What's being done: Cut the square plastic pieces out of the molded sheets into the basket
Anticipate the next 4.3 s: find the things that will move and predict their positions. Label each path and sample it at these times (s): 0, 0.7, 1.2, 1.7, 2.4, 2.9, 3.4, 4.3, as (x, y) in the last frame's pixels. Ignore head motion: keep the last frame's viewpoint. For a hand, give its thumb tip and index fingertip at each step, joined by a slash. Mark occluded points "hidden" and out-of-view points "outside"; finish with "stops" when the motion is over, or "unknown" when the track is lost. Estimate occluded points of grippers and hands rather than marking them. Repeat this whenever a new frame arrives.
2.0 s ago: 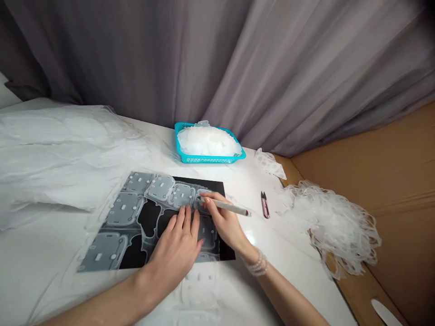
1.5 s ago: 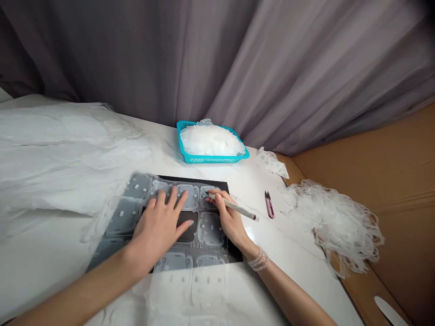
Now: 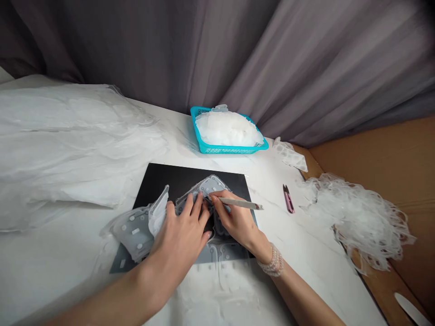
white craft knife: (237, 203) (221, 235) (276, 188) (302, 175) (272, 204) (260, 203) (331, 254) (293, 257)
translucent molded plastic sheet: (190, 254) (192, 254) (200, 248) (204, 247) (211, 247) (206, 247) (227, 246) (227, 246)
square translucent plastic piece: (212, 187) (216, 188) (240, 185) (252, 177) (218, 206) (203, 184) (243, 197) (235, 195)
square translucent plastic piece: (186, 203) (189, 203) hidden hidden hidden (200, 213) stops
left hand: (204, 224)/(207, 203) (204, 231)/(205, 204) (203, 230)/(206, 202) (217, 205)/(216, 200) (231, 200)/(227, 202) (213, 168)/(204, 169) (241, 187)/(236, 193) (229, 188)/(235, 173)
right hand: (214, 198)/(207, 199) (208, 208)/(200, 201) (248, 178)/(241, 175) (275, 169)/(270, 165) (232, 194)/(253, 197) (241, 184)/(254, 192) (259, 206)/(299, 230) (256, 218)/(277, 256)

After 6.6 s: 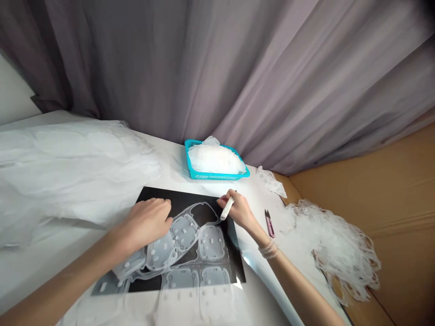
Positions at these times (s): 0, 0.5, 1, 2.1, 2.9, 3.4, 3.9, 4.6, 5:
white craft knife: (228, 207) (235, 210) (225, 196) (218, 223) (204, 234) (205, 260) (181, 286) (266, 207) (252, 238)
translucent molded plastic sheet: (182, 267) (183, 263) (180, 262) (177, 269) (173, 280) (173, 281) (176, 279) (182, 269) (185, 275)
square translucent plastic piece: (184, 231) (195, 216) (209, 210) (182, 219) (178, 217) (180, 219) (184, 218) (218, 206) (189, 236)
square translucent plastic piece: (160, 251) (166, 230) (181, 219) hidden hidden hidden hidden hidden hidden
square translucent plastic piece: (129, 263) (135, 259) (143, 245) hidden hidden hidden hidden hidden hidden
left hand: (168, 214)/(167, 217) (183, 199)/(182, 206) (185, 206)/(180, 197) (162, 260)/(179, 237) (159, 267)/(180, 241) (167, 273)/(179, 243) (162, 271)/(176, 243) (188, 226)/(192, 236) (204, 226)/(204, 228)
right hand: (220, 198)/(228, 201) (232, 204)/(235, 205) (214, 196)/(220, 197) (193, 214)/(188, 215) (181, 226)/(173, 233) (181, 238)/(177, 244) (175, 243)/(168, 230) (244, 200)/(235, 198) (222, 215)/(220, 226)

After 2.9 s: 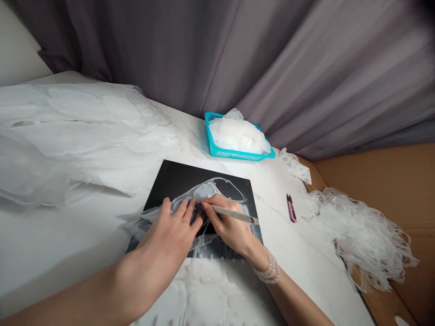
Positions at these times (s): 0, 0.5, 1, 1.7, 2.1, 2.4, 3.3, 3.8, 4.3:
white craft knife: (230, 213) (230, 237) (206, 258) (311, 193) (290, 224) (269, 234) (346, 280) (362, 282) (358, 276)
translucent molded plastic sheet: (194, 249) (194, 250) (197, 248) (208, 244) (215, 252) (213, 253) (244, 258) stops
square translucent plastic piece: (205, 194) (206, 196) (209, 195) (253, 186) (214, 214) (213, 213) (238, 223) (244, 231) (242, 230)
left hand: (181, 237)/(200, 216) (189, 242)/(199, 217) (184, 241)/(196, 217) (215, 204)/(216, 214) (233, 206)/(229, 208) (232, 213)/(226, 211) (259, 221)/(244, 221) (256, 227)/(245, 229) (242, 223)/(262, 247)
right hand: (205, 203)/(196, 209) (205, 214)/(200, 219) (198, 218)/(190, 205) (280, 183)/(269, 180) (255, 196)/(249, 207) (232, 213)/(249, 213) (271, 235)/(316, 261) (283, 238)/(329, 270) (281, 229)/(317, 245)

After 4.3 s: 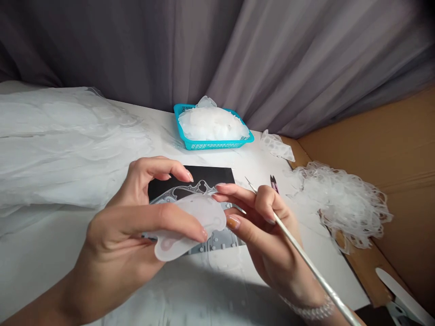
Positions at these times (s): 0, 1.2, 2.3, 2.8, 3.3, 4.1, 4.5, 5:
white craft knife: (299, 254) (222, 121) (229, 180) (216, 201) (195, 183) (190, 208) (176, 235) (266, 155)
translucent molded plastic sheet: (192, 263) (185, 235) (178, 239) (175, 238) (172, 245) (170, 249) (172, 247) (179, 239)
square translucent plastic piece: (190, 226) (201, 115) hidden hidden hidden hidden hidden hidden
square translucent plastic piece: hidden (169, 219) (180, 188) (171, 189) (161, 189) (164, 190) (168, 187) (226, 162)
square translucent plastic piece: hidden (134, 245) (153, 187) hidden hidden hidden hidden hidden
left hand: (190, 219)/(201, 243) (165, 195)/(162, 196) (164, 202)/(157, 183) (154, 216)/(166, 209) (160, 232)/(170, 207) (166, 240)/(167, 209) (160, 242)/(166, 210) (160, 245)/(169, 209)
right hand: (228, 218)/(269, 227) (215, 118)/(223, 120) (207, 162)/(197, 170) (196, 184)/(188, 181) (162, 192)/(161, 201) (164, 205)/(161, 210) (161, 209)/(151, 199) (238, 155)/(232, 156)

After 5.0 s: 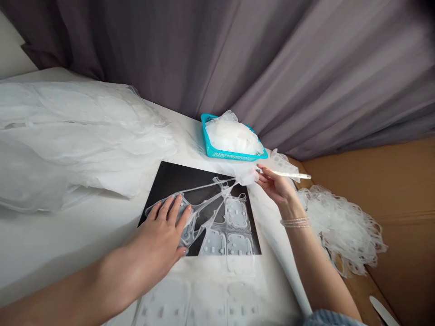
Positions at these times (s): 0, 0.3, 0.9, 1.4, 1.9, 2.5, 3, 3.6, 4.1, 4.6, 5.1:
white craft knife: (285, 174) (283, 183) (253, 222) (227, 215) (305, 252) (308, 256) (301, 245) (251, 206) (234, 192) (216, 202) (219, 187)
translucent molded plastic sheet: (197, 240) (197, 243) (201, 249) (199, 259) (219, 249) (219, 249) (219, 249) (209, 233) (206, 246) (197, 233) (196, 238)
square translucent plastic piece: (246, 174) (236, 181) (194, 210) (198, 231) (208, 209) (209, 215) (211, 209) hidden hidden hidden hidden
square translucent plastic piece: hidden hidden hidden hidden hidden hidden hidden (181, 223) (187, 210) (181, 182) (181, 182)
left hand: (179, 243)/(189, 210) (195, 210)/(195, 205) (212, 203)/(210, 207) (220, 226)/(212, 234) (222, 209)/(219, 180) (220, 210)/(218, 185) (219, 208)/(214, 180) (181, 191)/(182, 180) (185, 180)/(184, 186) (185, 213)/(188, 196) (189, 222)/(183, 199)
right hand: (258, 170)/(252, 170) (258, 174)/(251, 171) (215, 200)/(232, 201) (217, 194)/(229, 204) (240, 214)/(279, 235) (244, 214)/(280, 233) (235, 214)/(267, 220) unknown

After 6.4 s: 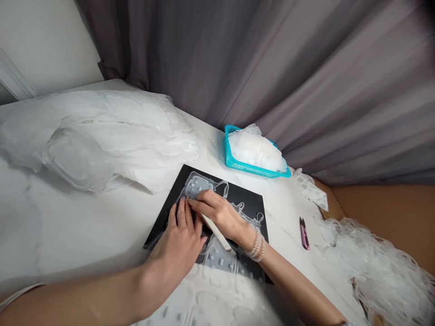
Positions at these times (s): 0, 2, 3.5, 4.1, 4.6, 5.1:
white craft knife: (216, 232) hidden (311, 256) (333, 172) (300, 207) (268, 240)
translucent molded plastic sheet: (204, 254) (209, 251) (224, 259) (224, 259) (234, 249) (217, 252)
square translucent plastic piece: (198, 187) (196, 197) (214, 207) (290, 157) hidden hidden
left hand: (199, 232)/(197, 208) (214, 195)/(206, 207) (231, 200)/(243, 192) (213, 182)/(214, 174) (214, 197)/(217, 186) (231, 210)/(233, 198)

